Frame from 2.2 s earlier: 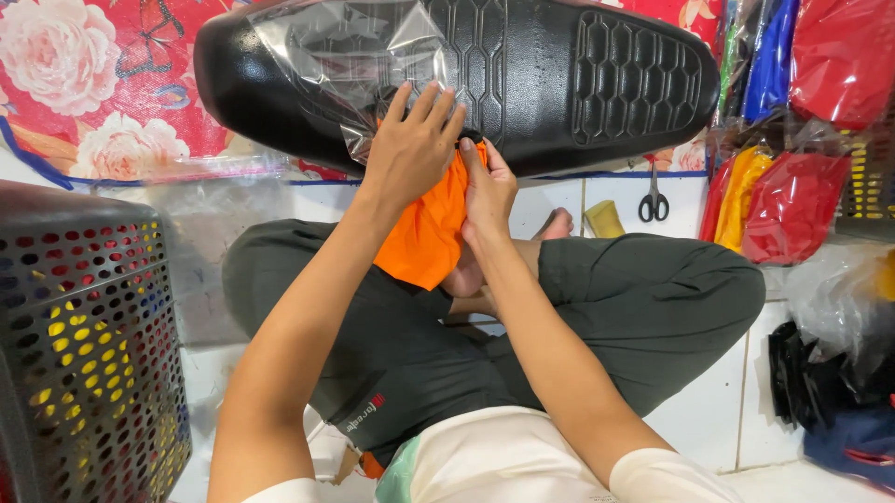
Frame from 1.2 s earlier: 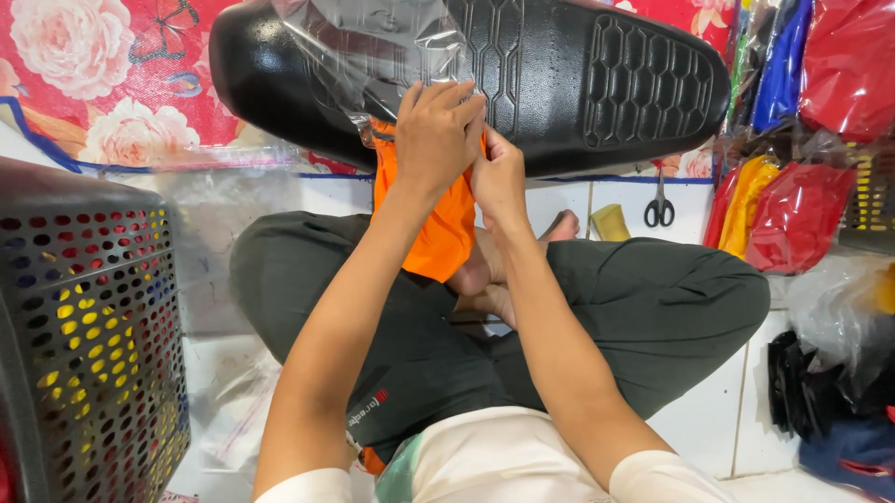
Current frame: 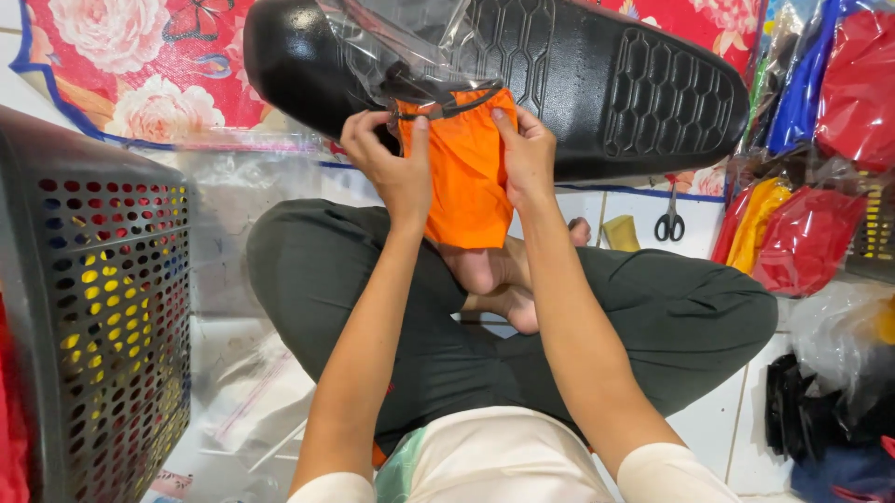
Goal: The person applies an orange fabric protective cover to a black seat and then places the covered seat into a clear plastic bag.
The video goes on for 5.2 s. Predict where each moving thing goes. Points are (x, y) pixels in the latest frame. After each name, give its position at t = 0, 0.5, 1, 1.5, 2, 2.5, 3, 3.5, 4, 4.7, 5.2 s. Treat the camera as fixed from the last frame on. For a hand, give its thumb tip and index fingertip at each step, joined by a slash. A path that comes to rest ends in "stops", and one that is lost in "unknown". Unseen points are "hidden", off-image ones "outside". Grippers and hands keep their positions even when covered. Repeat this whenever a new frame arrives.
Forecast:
orange fabric cover: (463, 168) (456, 161) (451, 155) (442, 151) (476, 145) (482, 145) (478, 129) (469, 106) (446, 63) (425, 36) (429, 33)
clear plastic bag: (408, 49) (379, 47) (377, 46) (353, 50) (408, 49) (413, 55) (417, 52) (418, 52) (420, 40) (420, 38) (430, 40)
left hand: (429, 123)/(401, 118) (435, 129)/(409, 123) (428, 126)/(414, 122) (413, 123)/(405, 115) (460, 133)/(395, 117) (467, 130)/(456, 84) (465, 131)/(460, 85) (478, 127)/(486, 81) (484, 129)/(490, 85) (492, 128)/(501, 83) (484, 150)/(473, 92)
right hand: (497, 114)/(500, 108) (493, 109)/(492, 101) (472, 175)/(494, 135) (471, 171)/(468, 135) (501, 168)/(511, 128) (474, 188)/(521, 148) (448, 221)/(471, 144) (462, 181)/(459, 147) (450, 142)/(455, 85) (433, 80)/(418, 27) (467, 110)/(476, 45)

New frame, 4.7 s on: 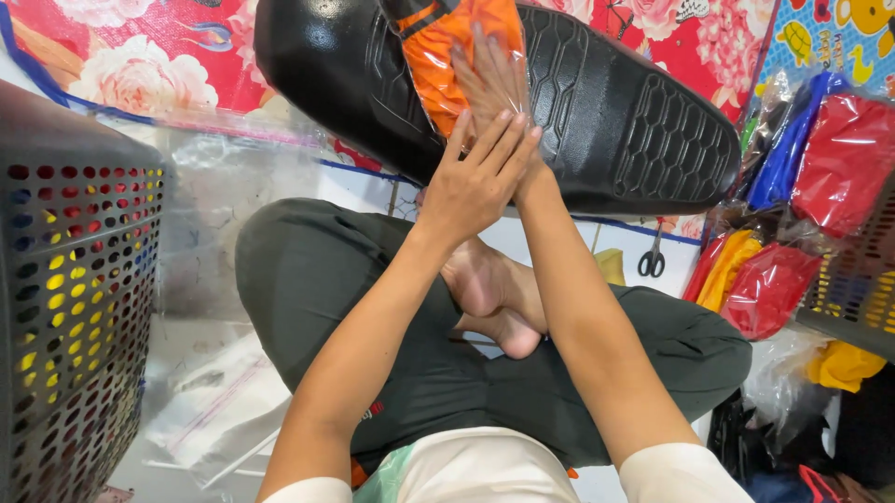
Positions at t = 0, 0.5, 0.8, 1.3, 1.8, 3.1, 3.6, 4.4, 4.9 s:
orange fabric cover: (456, 59) (467, 60) (471, 72) (475, 69) (470, 72) (476, 68) (477, 84) (454, 80) (453, 76)
clear plastic bag: (456, 63) (467, 67) (471, 77) (474, 76) (470, 78) (476, 77) (476, 93) (454, 83) (453, 81)
left hand: (517, 165)/(534, 124) (502, 182)/(504, 127) (465, 162)/(476, 123) (489, 160)/(487, 133) (470, 159)/(471, 135) (472, 161)/(492, 137) (478, 174)/(474, 182) (469, 181)/(449, 187) (448, 179)/(426, 166)
right hand: (455, 102)/(451, 50) (490, 141)/(509, 80) (506, 180)/(515, 136) (528, 190)/(514, 142) (522, 185)/(512, 149) (493, 170)/(489, 123) (537, 208)/(511, 210) (430, 93)/(454, 32) (430, 93)/(457, 30)

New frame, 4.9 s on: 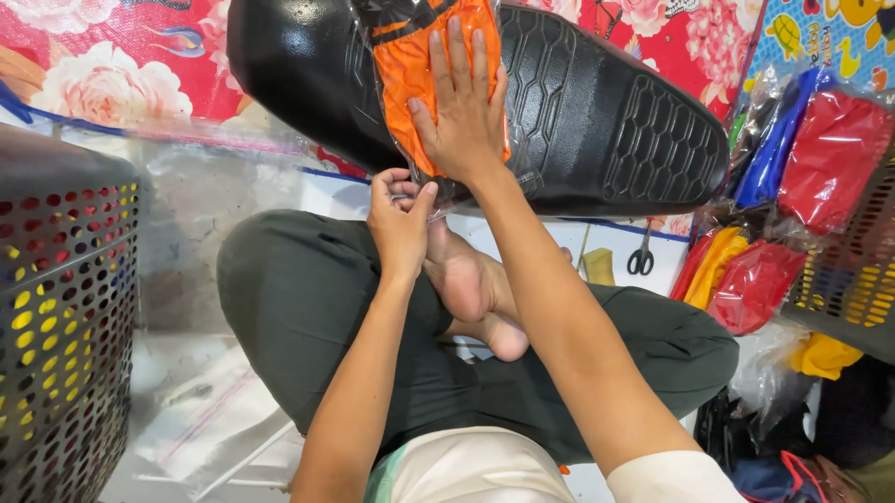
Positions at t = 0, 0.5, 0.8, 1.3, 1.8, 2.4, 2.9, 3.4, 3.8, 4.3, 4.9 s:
orange fabric cover: (434, 84) (434, 84) (437, 84) (443, 90) (444, 110) (453, 125) (556, 199) (857, 452) (831, 458) (741, 351) (761, 351)
clear plastic bag: (434, 89) (434, 91) (437, 88) (443, 95) (444, 116) (450, 130) (554, 203) (850, 467) (826, 467) (734, 355) (758, 353)
left hand: (432, 190)/(409, 176) (434, 197)/(425, 178) (432, 200)/(426, 178) (432, 205)/(430, 182) (436, 209)/(435, 183) (433, 235)/(425, 205) (469, 288)/(469, 244) (496, 299)/(498, 265) (486, 298)/(485, 264) (474, 291)/(465, 254) (469, 276)/(457, 237)
right hand: (411, 101)/(437, 36) (440, 65)/(473, 3) (382, 77)/(399, 13) (385, 80)/(404, 19) (447, 68)/(444, 27) (506, 179)/(507, 177) (570, 244)/(579, 219) outside outside (760, 395)/(770, 393) (756, 326)/(801, 317)

